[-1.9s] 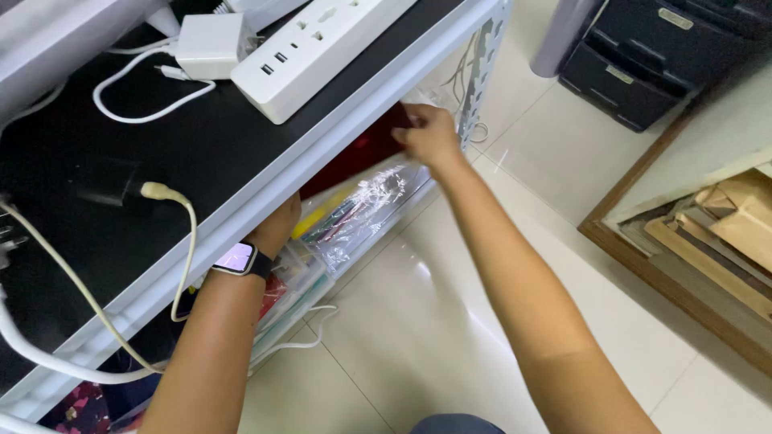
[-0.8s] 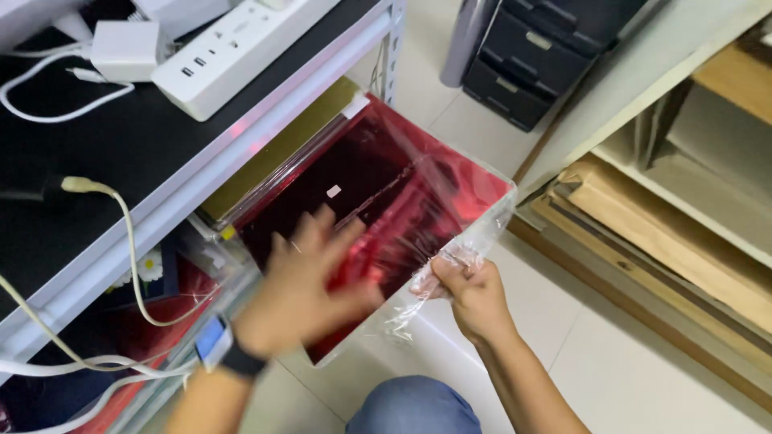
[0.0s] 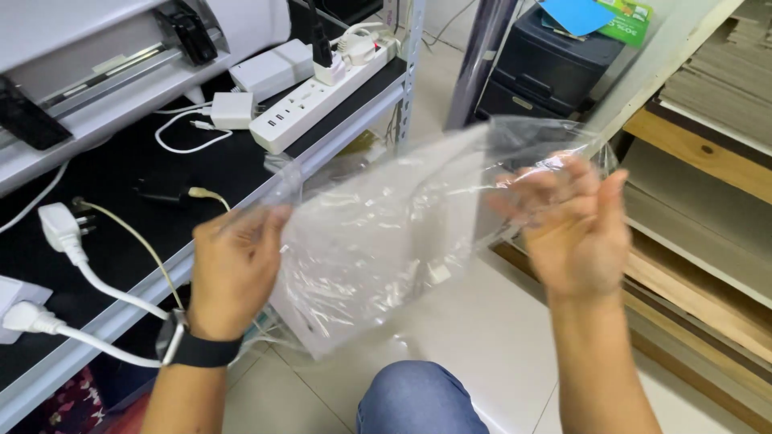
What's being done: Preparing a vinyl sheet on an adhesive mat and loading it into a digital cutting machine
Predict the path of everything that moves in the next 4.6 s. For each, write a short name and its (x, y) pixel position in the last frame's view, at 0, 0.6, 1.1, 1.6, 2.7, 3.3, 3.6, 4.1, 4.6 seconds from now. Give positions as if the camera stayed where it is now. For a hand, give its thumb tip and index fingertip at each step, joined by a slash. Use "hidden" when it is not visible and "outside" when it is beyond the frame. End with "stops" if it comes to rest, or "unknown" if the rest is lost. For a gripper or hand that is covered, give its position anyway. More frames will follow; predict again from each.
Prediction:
red foil sheet pack in clear sleeve: (386, 241) (382, 319) (371, 353) (370, 370) (393, 341) stops
left hand: (284, 212)/(285, 234) (370, 310)/(355, 303) (356, 348)/(350, 359) (368, 382)/(359, 369) (399, 381)/(416, 350) (393, 387)/(406, 353) (395, 386)/(406, 357) (394, 387)/(400, 364) (394, 392)/(398, 370)
right hand: (581, 182)/(541, 172) (399, 281)/(394, 296) (407, 313)/(408, 327) (408, 344)/(406, 342) (409, 343)/(404, 346) (408, 324)/(407, 320) (405, 343)/(402, 332) (410, 340)/(405, 328) (415, 324)/(407, 319)

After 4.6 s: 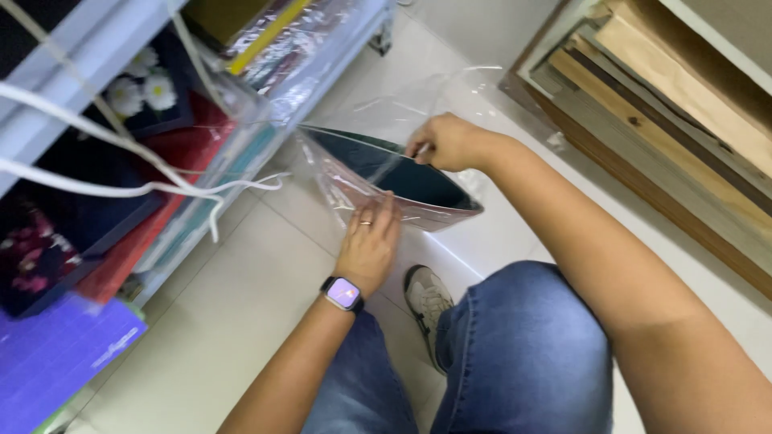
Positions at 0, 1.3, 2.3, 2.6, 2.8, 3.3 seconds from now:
red foil sheet pack in clear sleeve: (388, 178) (364, 237) (386, 251) (387, 251) (390, 251) (401, 247)
purple cutting mat: (58, 362) (58, 362) outside outside outside outside
left hand: (395, 231)/(399, 210) (302, 238)/(297, 271) outside outside outside outside
right hand: (418, 161)/(409, 156) (400, 276)/(344, 224) (410, 244)/(413, 239) (410, 244)/(416, 241) (412, 239)/(409, 235) (421, 233)/(421, 234)

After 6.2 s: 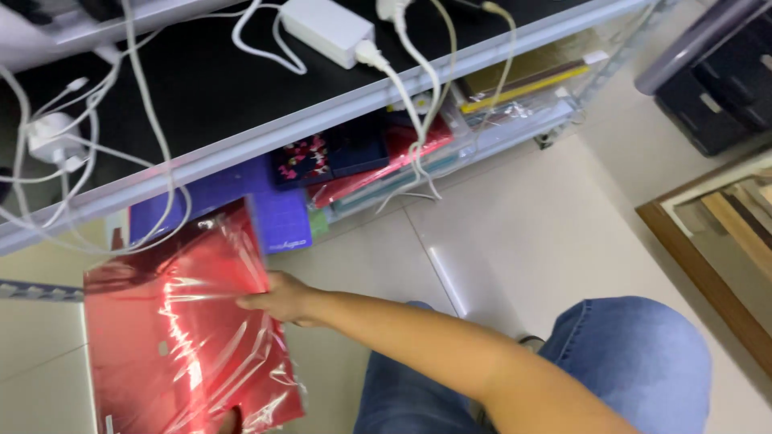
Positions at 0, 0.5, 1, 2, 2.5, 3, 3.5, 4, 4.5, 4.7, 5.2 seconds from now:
red foil sheet pack in clear sleeve: (191, 328) (182, 247) hidden hidden hidden hidden hidden hidden hidden hidden hidden
gold glitter sheet pack: (521, 70) (521, 70) (521, 70) (519, 41) (531, 53) (511, 58) (519, 46) (532, 28) (522, 27) (515, 27) (524, 22)
yellow sheet pack: (525, 89) (525, 89) (525, 89) (525, 89) (525, 89) (525, 89) (525, 89) (563, 48) (557, 42) (537, 45) (547, 35)
multicolored paper pack with blue top sheet: hidden hidden hidden hidden hidden hidden hidden (613, 55) (613, 55) (570, 67) (570, 61)
right hand: (242, 298)/(240, 279) (383, 279)/(376, 273) (554, 124)/(550, 126) (569, 46)/(566, 39) (614, 68)/(581, 54) (576, 90)/(551, 78) (586, 62)/(571, 62) (606, 45)/(588, 46) (608, 52)/(595, 44) (588, 57)/(572, 70) (603, 44)/(585, 37)

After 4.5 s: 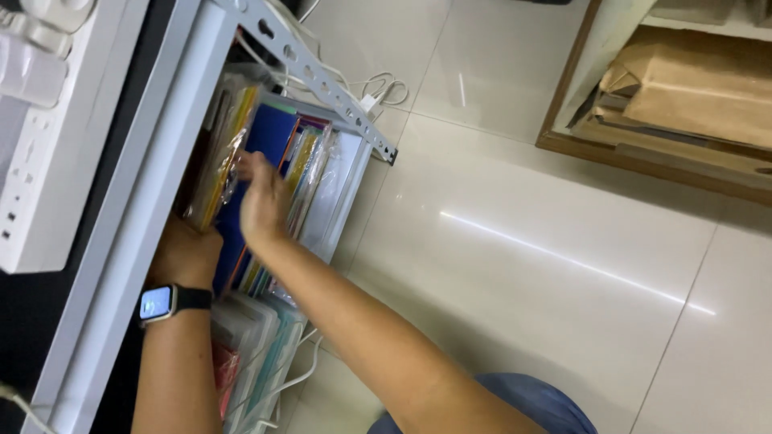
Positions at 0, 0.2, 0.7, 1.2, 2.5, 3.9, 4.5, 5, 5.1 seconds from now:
gold glitter sheet pack: (207, 145) (209, 140) (208, 132) (209, 137) (226, 140) (269, 177) (268, 185) (266, 180) (270, 186)
yellow sheet pack: (229, 157) (234, 153) (226, 141) (232, 149) (264, 163) hidden hidden hidden hidden
multicolored paper pack with blue top sheet: (253, 181) (257, 185) (246, 186) (253, 187) (268, 201) stops
left hand: (197, 210)/(189, 221) (196, 215)/(194, 222) (193, 226)/(185, 219) (195, 215)/(183, 196) (239, 226)/(213, 196) (315, 275)/(295, 291) (302, 276)/(304, 280) (314, 307)/(321, 305) (321, 314)/(330, 314)
right hand: (256, 162)/(240, 157) (255, 170)/(276, 165) (237, 164)/(228, 155) (245, 171)/(253, 163) (285, 200)/(323, 176) (349, 150)/(349, 157) (357, 163)/(358, 168) (385, 170)/(383, 177) (393, 172)/(390, 181)

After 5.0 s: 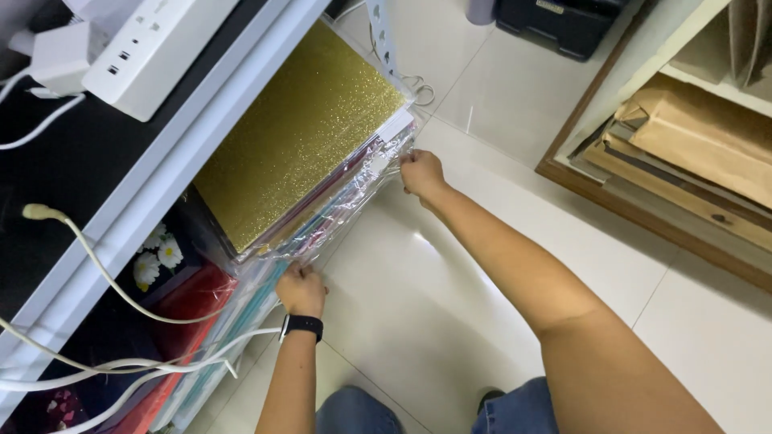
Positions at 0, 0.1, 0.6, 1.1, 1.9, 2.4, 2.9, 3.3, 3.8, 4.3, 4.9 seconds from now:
gold glitter sheet pack: (296, 139) (298, 145) (292, 143) (282, 137) (266, 133) (297, 141) (299, 164) (289, 149) (289, 149) (289, 149) (292, 139)
pink paper pack in clear sleeve: hidden hidden hidden hidden (380, 172) (362, 205) (411, 214) (411, 201) (407, 196) (414, 190) (420, 218)
yellow sheet pack: hidden hidden hidden hidden hidden hidden hidden hidden (355, 198) (355, 198) (385, 134)
multicolored paper pack with blue top sheet: (361, 211) (361, 211) (361, 211) (361, 211) (361, 211) (361, 211) (361, 211) (361, 211) (361, 211) (361, 211) (379, 174)
left hand: (309, 268)/(315, 268) (315, 275)/(322, 278) (372, 214)/(382, 201) (362, 205)/(376, 187) (326, 192)/(341, 175) (369, 260)/(380, 239) (387, 230)/(386, 220) (412, 231)/(423, 194) (411, 237)/(427, 217) (417, 235)/(434, 212) (403, 197)/(422, 153)
right hand: (406, 159)/(401, 165) (412, 162)/(407, 170) (395, 180)/(393, 193) (388, 190)/(394, 209) (357, 207)/(362, 214) (350, 211)/(359, 205) (388, 232)/(389, 222) (454, 155)/(439, 160) (444, 162)/(440, 164) (456, 158)/(446, 164) (433, 133)/(433, 138)

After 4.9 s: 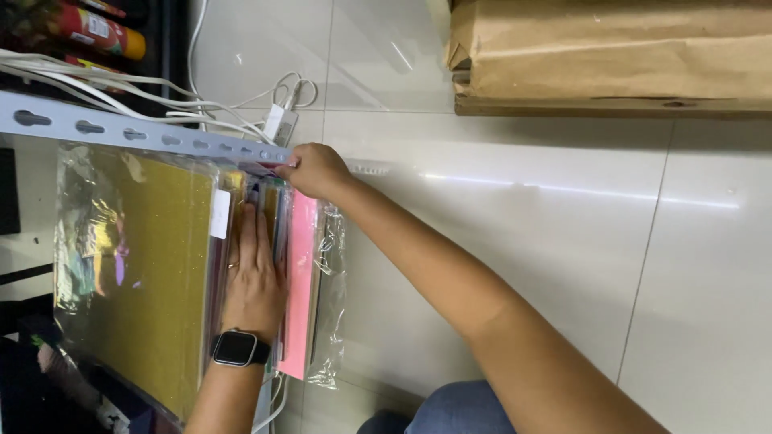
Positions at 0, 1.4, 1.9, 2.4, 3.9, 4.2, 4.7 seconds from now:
gold glitter sheet pack: (139, 271) (117, 263) (135, 268) (111, 260) (104, 250) (82, 278) (108, 275)
pink paper pack in clear sleeve: (302, 280) (296, 277) (306, 276) (312, 276) (281, 310) stops
white sheet pack: hidden hidden hidden (186, 276) (201, 235) (224, 249) (222, 330)
yellow sheet pack: (235, 199) (221, 191) (234, 272) (234, 272) (234, 272) hidden hidden
multicolored paper pack with blue top sheet: (256, 241) (248, 229) (257, 275) (257, 275) (257, 275) hidden hidden
left hand: (277, 265)/(259, 217) (252, 254)/(258, 229) (97, 290)/(66, 282) (166, 302)/(134, 282) (111, 324)/(92, 294) (105, 335)/(62, 292) (140, 305)/(103, 270)
right hand: (277, 174)/(288, 172) (306, 196)/(293, 169) (316, 298)/(335, 257) (316, 291)/(336, 292) (180, 172)/(200, 165) (226, 196)/(254, 199) (196, 359)/(240, 332)

